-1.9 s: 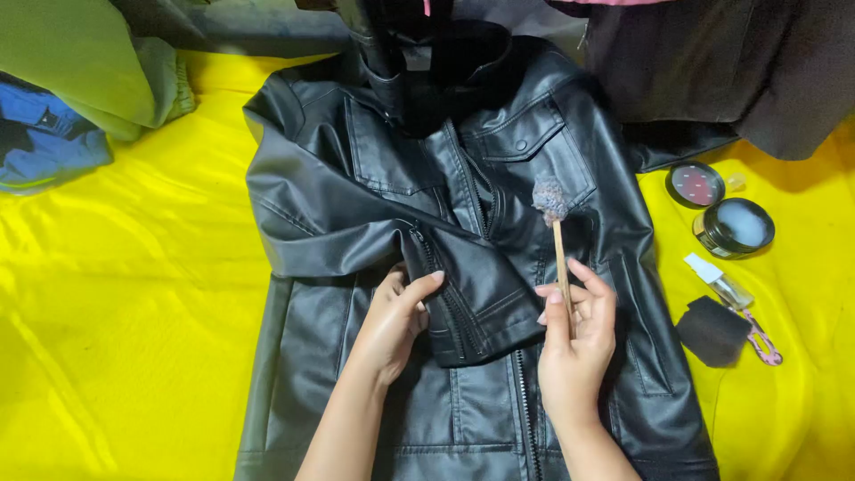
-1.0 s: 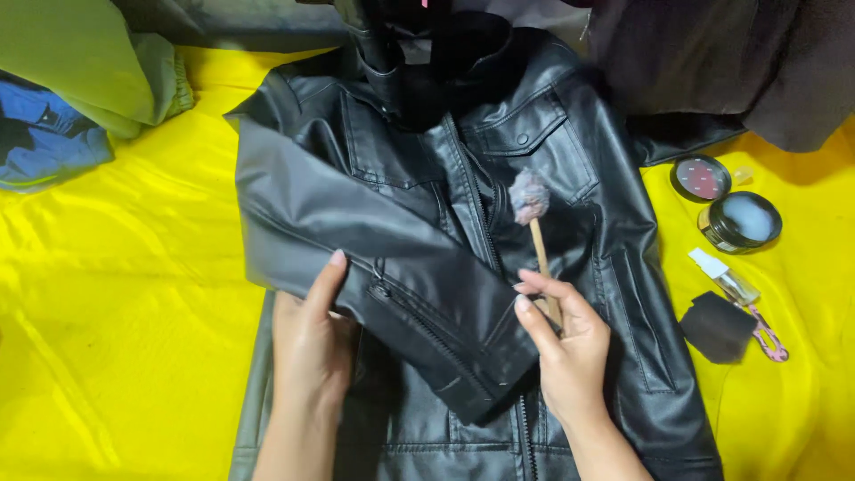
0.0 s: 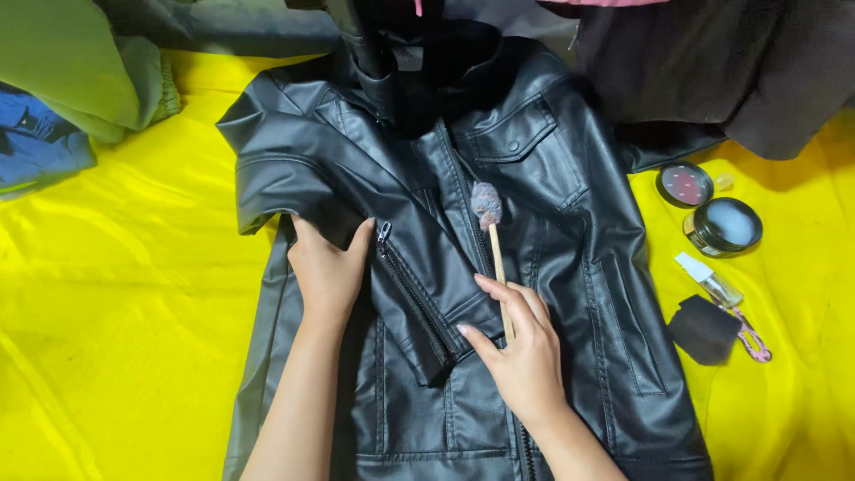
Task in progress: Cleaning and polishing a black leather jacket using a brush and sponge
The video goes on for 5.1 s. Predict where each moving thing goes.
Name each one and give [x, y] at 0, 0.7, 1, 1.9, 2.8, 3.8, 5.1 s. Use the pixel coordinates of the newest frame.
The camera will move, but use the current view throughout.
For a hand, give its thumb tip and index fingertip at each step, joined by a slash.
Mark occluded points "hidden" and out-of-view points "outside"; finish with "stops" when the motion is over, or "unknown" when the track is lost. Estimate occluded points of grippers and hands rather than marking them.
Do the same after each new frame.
cloth-tipped wooden applicator stick: [497, 259] [453, 272] [446, 269] [449, 271] [442, 282] stops
left hand: [367, 225]/[304, 205] [339, 263]/[269, 231] [382, 280]/[307, 248] [418, 372]/[397, 325] [400, 352]/[397, 338] [396, 341]/[383, 343] [380, 355]/[373, 339]
right hand: [466, 334]/[479, 284] [437, 375]/[442, 293] [434, 383]/[436, 289] [441, 381]/[439, 299] [432, 375]/[435, 305] [422, 365]/[428, 302] [425, 357]/[424, 306]

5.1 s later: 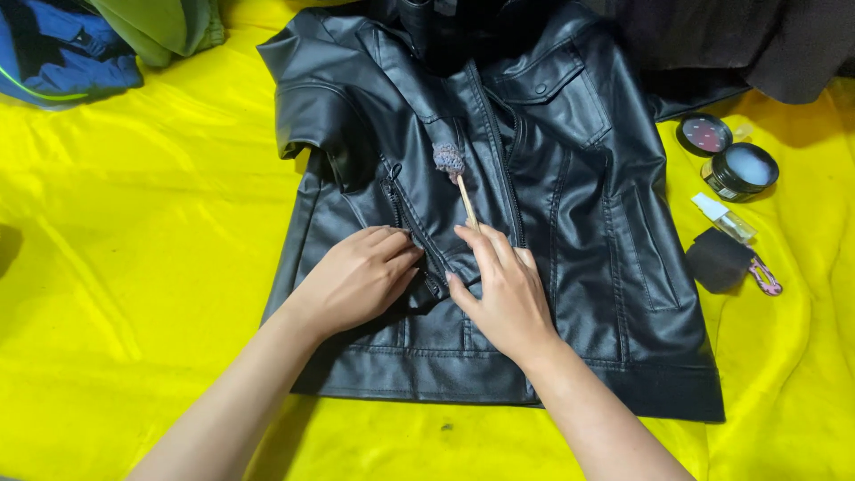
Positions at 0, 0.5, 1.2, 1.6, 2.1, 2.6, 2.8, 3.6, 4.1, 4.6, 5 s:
cloth-tipped wooden applicator stick: [469, 207] [464, 203] [465, 207] [467, 204] [468, 205] [468, 211] [469, 211] [472, 206] [478, 290] [474, 308] [463, 304]
left hand: [414, 268]/[408, 255] [410, 271]/[424, 245] [409, 271]/[419, 250] [409, 271]/[419, 249] [408, 269]/[414, 253] [414, 270]/[410, 261] [415, 270]/[410, 262] [408, 272]/[406, 254] [401, 269]/[400, 251] stops
right hand: [453, 278]/[456, 229] [450, 270]/[454, 226] [446, 278]/[456, 234] [447, 276]/[457, 231] [450, 272]/[454, 230] [454, 271]/[448, 237] [454, 270]/[449, 238] [477, 249]/[457, 231] [498, 330]/[490, 296] [495, 338]/[484, 316] [486, 343]/[481, 311]

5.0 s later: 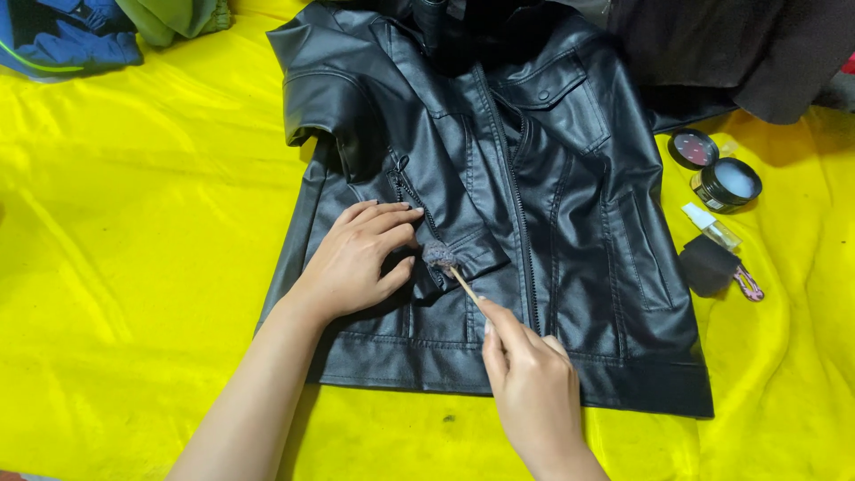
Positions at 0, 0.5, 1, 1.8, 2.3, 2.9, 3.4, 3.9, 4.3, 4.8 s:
cloth-tipped wooden applicator stick: [473, 297] [457, 268] [444, 240] [482, 297] [498, 314] [595, 237] [578, 230] stops
left hand: [408, 262]/[407, 247] [412, 248]/[403, 213] [409, 248]/[399, 201] [402, 250]/[412, 232] [401, 256]/[427, 224] [400, 253]/[413, 229] [398, 251]/[420, 234] [394, 251]/[403, 241] [399, 248]/[405, 231] [406, 220]/[402, 202]
right hand: [493, 337]/[488, 306] [472, 293]/[467, 271] [453, 253]/[444, 238] [498, 327]/[489, 300] [520, 346]/[509, 320] [610, 271]/[601, 244] [513, 250]/[513, 214] [449, 252]/[429, 235] [428, 255]/[426, 230] [435, 256]/[426, 222]

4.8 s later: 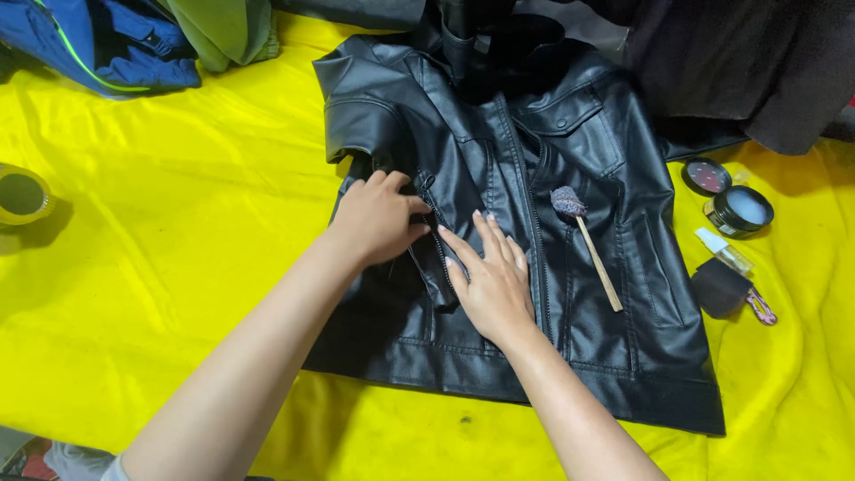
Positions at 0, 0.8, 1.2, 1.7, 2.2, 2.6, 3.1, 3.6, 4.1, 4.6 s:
left hand: [424, 229]/[420, 212] [430, 221]/[438, 184] [423, 189]/[416, 173] [429, 198]/[416, 184] [428, 195]/[417, 186] [424, 189]/[424, 175] [429, 194]/[422, 189] [436, 195]/[424, 195] [441, 196]/[431, 204] [438, 192]/[429, 195]
right hand: [450, 263]/[442, 231] [447, 260]/[439, 237] [449, 258]/[435, 236] [459, 263]/[433, 242] [461, 262]/[435, 237] [458, 260]/[438, 238] [460, 260]/[437, 232] [462, 262]/[437, 235] [458, 263]/[446, 248] [462, 260]/[441, 237]

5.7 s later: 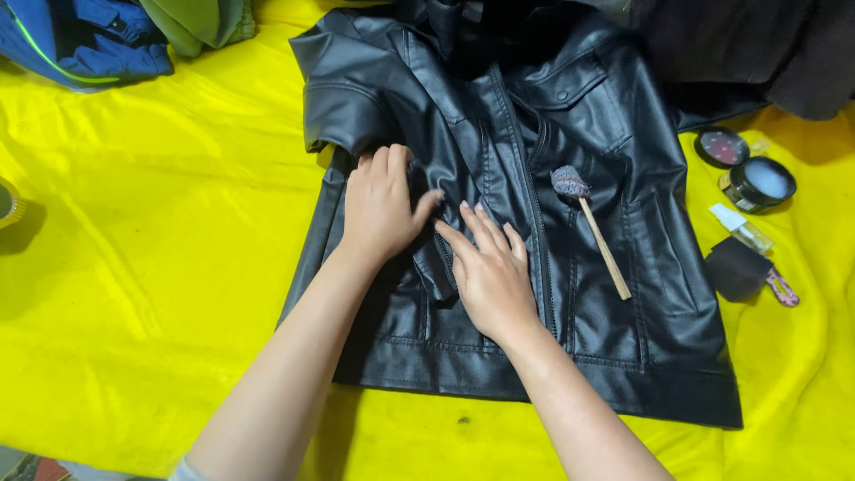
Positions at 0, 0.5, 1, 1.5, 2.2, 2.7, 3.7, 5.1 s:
left hand: [440, 197]/[407, 162] [431, 216]/[426, 204] [440, 222]/[424, 219] [426, 223]/[418, 214] [427, 229]/[425, 203] [438, 249]/[424, 199] [438, 220]/[423, 191] [444, 243]/[425, 189]
right hand: [460, 253]/[438, 226] [457, 250]/[443, 227] [454, 251]/[447, 232] [442, 252]/[437, 220] [443, 255]/[434, 221] [448, 252]/[437, 216] [461, 253]/[447, 221] [576, 226]/[603, 180]

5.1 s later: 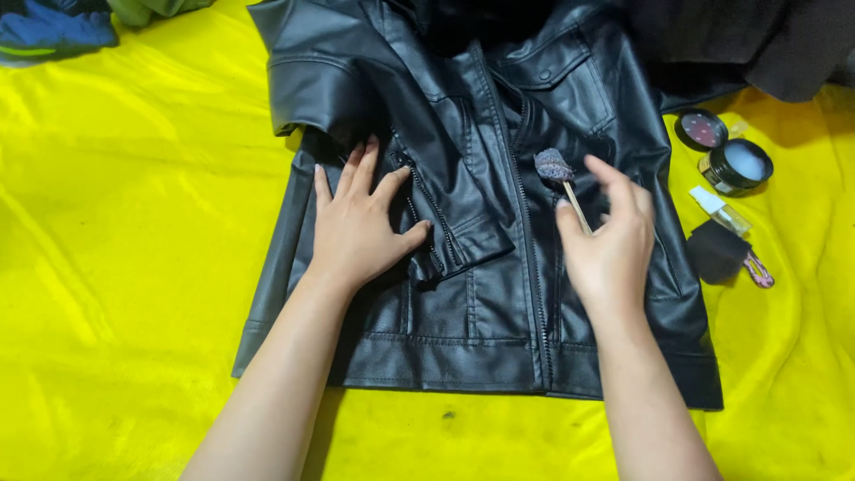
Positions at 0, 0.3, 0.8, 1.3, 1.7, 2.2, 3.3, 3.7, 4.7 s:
cloth-tipped wooden applicator stick: [580, 215] [587, 203] [479, 233] [480, 233] [487, 233] [491, 234] [482, 238] [480, 239] [627, 208]
left hand: [426, 228]/[404, 171] [425, 228]/[406, 170] [418, 228]/[404, 172] [418, 226]/[404, 171] [419, 228]/[406, 172] [418, 233]/[412, 185] [412, 231]/[418, 181] stops
right hand: [562, 211]/[590, 162] [583, 221]/[585, 205] [493, 245]/[480, 221] [493, 249]/[482, 225] [499, 245]/[492, 231] [501, 244]/[495, 233] [493, 246]/[486, 234] [490, 248]/[484, 237] [657, 229]/[689, 197]

